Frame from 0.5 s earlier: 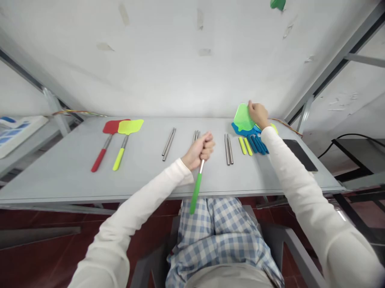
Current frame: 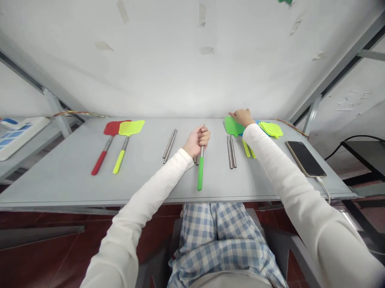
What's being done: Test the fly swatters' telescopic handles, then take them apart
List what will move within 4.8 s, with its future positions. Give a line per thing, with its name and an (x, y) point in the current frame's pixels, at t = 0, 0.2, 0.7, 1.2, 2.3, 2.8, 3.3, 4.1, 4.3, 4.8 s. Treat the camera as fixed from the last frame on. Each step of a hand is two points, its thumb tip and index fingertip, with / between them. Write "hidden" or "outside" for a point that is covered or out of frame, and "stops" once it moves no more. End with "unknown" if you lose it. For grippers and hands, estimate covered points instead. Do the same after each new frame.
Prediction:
green swatter head: (232, 126) (226, 129) (220, 129) stops
green handle grip: (200, 174) (199, 174) (197, 171) (187, 160) (222, 163) (216, 148) (213, 154) (211, 147) (215, 147) (188, 152)
telescopic metal rod: (202, 146) (200, 145) (196, 146) (182, 138) (203, 130) (235, 127) (228, 131) stops
telescopic metal rod: (230, 152) (230, 152) (230, 152) (200, 150) hidden (185, 148) (185, 148) (185, 148) (185, 148) hidden
telescopic metal rod: (233, 152) (233, 152) (233, 152) (203, 151) hidden (188, 148) (188, 148) (188, 148) (188, 148) hidden
left hand: (204, 127)/(200, 132) (201, 126)/(198, 131) (195, 125)/(192, 130) (181, 123)/(177, 127) (201, 121)/(206, 122) (217, 153)/(218, 152) (215, 151)/(213, 157) (214, 151)/(211, 153) (220, 150)/(214, 156) (189, 151)/(187, 160)
right hand: (230, 113)/(235, 117) (223, 116)/(228, 120) (218, 124)/(225, 120) (201, 143)/(202, 132) (205, 144)/(208, 150) (233, 117)/(234, 127) (232, 111)/(233, 125) (232, 119)/(229, 130) (234, 113)/(230, 129) (234, 102)/(235, 114)

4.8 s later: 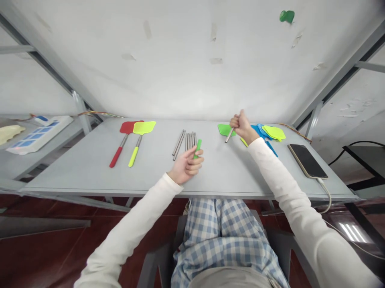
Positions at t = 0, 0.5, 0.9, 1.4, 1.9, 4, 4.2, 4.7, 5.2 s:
green handle grip: (197, 150) (193, 141) (226, 135) (238, 147) hidden (248, 144) stops
telescopic metal rod: (232, 132) (203, 147) hidden hidden hidden (191, 143) stops
yellow swatter head: (144, 127) (144, 127) (144, 127) (144, 127) (144, 127) (223, 118) (224, 119) (222, 121) (228, 117)
yellow handle grip: (134, 156) (134, 156) (134, 156) (134, 156) (134, 156) (218, 164) (218, 165) (220, 166) (221, 169)
telescopic metal rod: (139, 140) (139, 140) (139, 140) (139, 140) (139, 140) (221, 144) (221, 145) (221, 146) (225, 146)
left hand: (198, 149)/(197, 157) (197, 147)/(192, 138) (212, 148)/(209, 140) (195, 147)/(198, 141) (192, 146)/(193, 141) (226, 131)/(228, 136) (226, 134)/(230, 138) (226, 135)/(227, 140) (229, 135)/(228, 142)
right hand: (239, 106)/(241, 117) (200, 129)/(201, 135) (228, 130)/(228, 129) (234, 138)/(237, 139) (243, 141)/(240, 139) (221, 128)/(228, 123) (219, 129)/(228, 124) (225, 130)/(227, 136) (223, 128)/(225, 130)

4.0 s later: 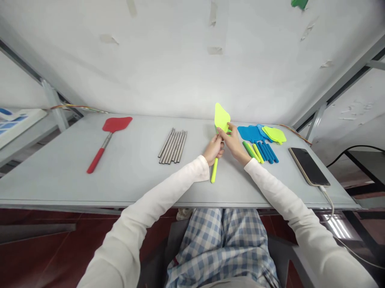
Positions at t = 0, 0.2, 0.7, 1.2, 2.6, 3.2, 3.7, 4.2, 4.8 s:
yellow swatter head: (221, 118) (223, 119) (220, 122) (227, 117) (248, 109) (257, 128) (269, 127) (276, 128) (275, 132)
yellow handle grip: (214, 170) (214, 172) (217, 173) (217, 177) (219, 210) (218, 176) (216, 179) (220, 178) (222, 176)
telescopic metal rod: (218, 147) (218, 148) (219, 149) (222, 150) (222, 171) (209, 149) stops
left hand: (224, 132)/(226, 138) (224, 135)/(228, 139) (224, 137)/(225, 142) (228, 137)/(226, 144) (226, 136)/(221, 148) (201, 124)/(201, 137) (203, 123)/(200, 136) (199, 128)/(198, 136) (201, 130)/(202, 134)
right hand: (219, 128)/(226, 122) (217, 130)/(225, 124) (223, 130)/(225, 137) (221, 128)/(223, 130) (249, 103)/(245, 114) (261, 119)/(262, 132) (275, 123)/(273, 133) (281, 126)/(278, 132) (217, 141)/(220, 148)

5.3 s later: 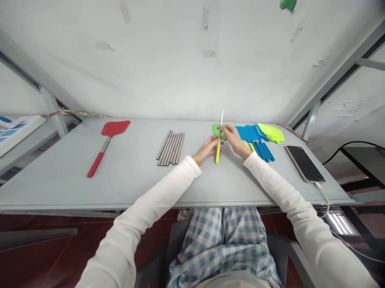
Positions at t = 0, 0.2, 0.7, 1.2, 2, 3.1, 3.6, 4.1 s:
green handle grip: (246, 151) (246, 151) (246, 151) (246, 151) (246, 151) (246, 151) (246, 151) (244, 168)
yellow handle grip: (218, 153) (220, 144) (216, 144) (220, 148) (186, 149) (225, 148) (239, 143) (243, 147)
telescopic metal rod: (221, 125) (232, 130) (228, 133) (234, 143) hidden (185, 149) stops
left hand: (220, 138)/(222, 138) (223, 145)/(224, 143) (220, 144)/(222, 141) (226, 146)/(218, 153) (187, 156)/(189, 144) (229, 145)/(227, 140) (218, 147)/(221, 143) (200, 140)/(201, 135)
right hand: (221, 125)/(219, 128) (241, 116)/(233, 120) (236, 124)/(232, 125) (245, 108)/(235, 126) unknown

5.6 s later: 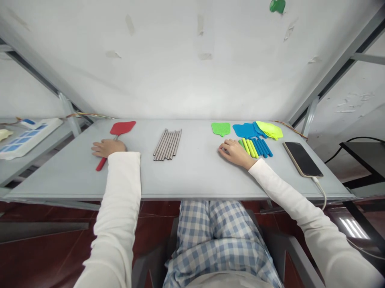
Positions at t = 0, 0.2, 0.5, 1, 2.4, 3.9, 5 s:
red fly swatter: (112, 143) (117, 138) (124, 131) (187, 127) (202, 126) (217, 131) (215, 132)
right hand: (220, 150)/(220, 150) (221, 143)/(220, 137) (222, 137)/(224, 135) (228, 137)/(226, 135) (228, 131)/(229, 127) unknown

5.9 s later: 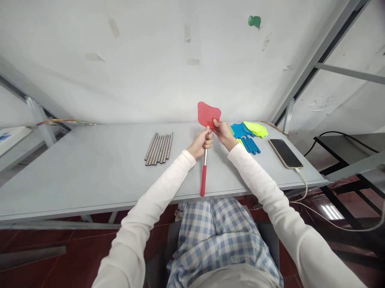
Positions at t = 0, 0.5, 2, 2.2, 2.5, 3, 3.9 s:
red fly swatter: (207, 142) (206, 140) (211, 143) (206, 146) (202, 148) (202, 145) (198, 136)
left hand: (211, 125)/(209, 133) (209, 120)/(207, 130) (213, 124)/(210, 136) (210, 130)/(208, 139) (205, 133)/(203, 142) (206, 130)/(201, 140) (197, 145)/(197, 152)
right hand: (213, 120)/(214, 121) (209, 115)/(211, 114) unknown

